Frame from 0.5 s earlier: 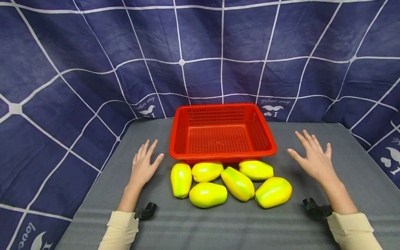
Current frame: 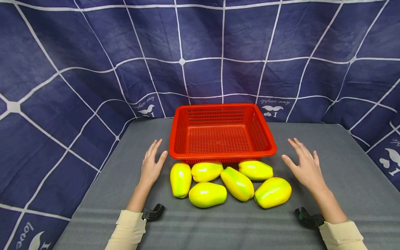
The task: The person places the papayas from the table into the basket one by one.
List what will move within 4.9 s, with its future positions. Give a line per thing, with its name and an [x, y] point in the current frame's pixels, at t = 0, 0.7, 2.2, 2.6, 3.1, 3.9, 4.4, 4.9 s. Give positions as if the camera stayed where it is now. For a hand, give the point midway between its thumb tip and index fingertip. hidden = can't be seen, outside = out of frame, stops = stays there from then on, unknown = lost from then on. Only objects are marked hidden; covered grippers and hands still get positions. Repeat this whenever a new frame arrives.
yellow-green papaya: [273, 192] [273, 192] [273, 192] [273, 192] [274, 188] [278, 147] [258, 141] [254, 144]
left hand: [160, 147] [170, 146] [179, 148] [177, 148] stops
right hand: [287, 147] [278, 157] [283, 184] [281, 188] [281, 186] [287, 147] [260, 140] [253, 142]

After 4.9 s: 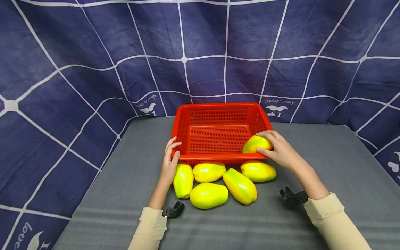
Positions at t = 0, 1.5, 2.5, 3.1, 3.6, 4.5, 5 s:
yellow-green papaya: [240, 186] [240, 186] [240, 186] [239, 187] [240, 188] [247, 181] [240, 139]
right hand: [256, 144] [276, 163] [260, 188] [243, 193] [241, 194] [252, 188] [244, 144]

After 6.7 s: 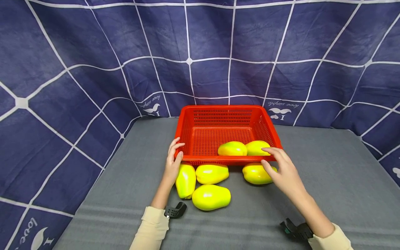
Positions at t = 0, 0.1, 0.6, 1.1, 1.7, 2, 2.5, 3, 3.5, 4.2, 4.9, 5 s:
yellow-green papaya: [259, 174] [259, 174] [259, 174] [260, 174] [258, 177] [259, 184] [259, 182] [244, 167] [228, 144] [213, 149] stops
right hand: [262, 157] [267, 161] [276, 171] [267, 174] [264, 181] [265, 186] [267, 186] [253, 170] [231, 146] [213, 148] [215, 153] [217, 154]

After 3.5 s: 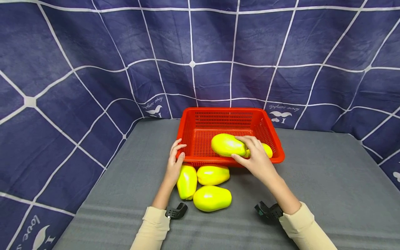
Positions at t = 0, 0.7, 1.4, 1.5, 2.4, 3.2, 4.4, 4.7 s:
yellow-green papaya: [229, 146] [215, 151] stops
yellow-green papaya: [212, 199] [212, 199] [212, 199] [212, 199] [212, 199] [207, 203] [211, 218] [212, 199]
right hand: [232, 148] [215, 149] [216, 154] [218, 155] [212, 169] [194, 192] [199, 221] [201, 202]

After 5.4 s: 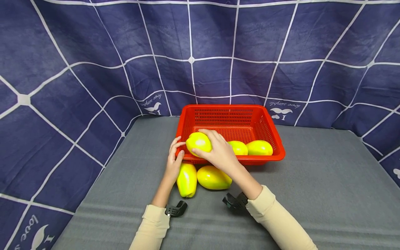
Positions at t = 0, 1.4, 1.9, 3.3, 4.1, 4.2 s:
right hand: [192, 141] [183, 144] [189, 143] [212, 177] [211, 180] [211, 181]

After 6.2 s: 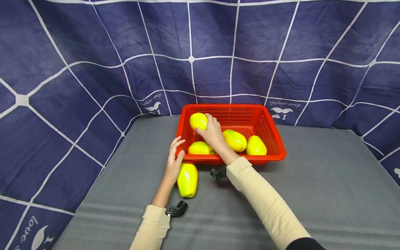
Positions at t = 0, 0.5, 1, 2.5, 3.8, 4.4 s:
yellow-green papaya: [199, 123] [198, 131] stops
yellow-green papaya: [187, 180] [187, 180] [187, 180] [188, 180] [206, 182] [238, 112]
right hand: [198, 122] [197, 129] [199, 127] [186, 178] [203, 185] [236, 111]

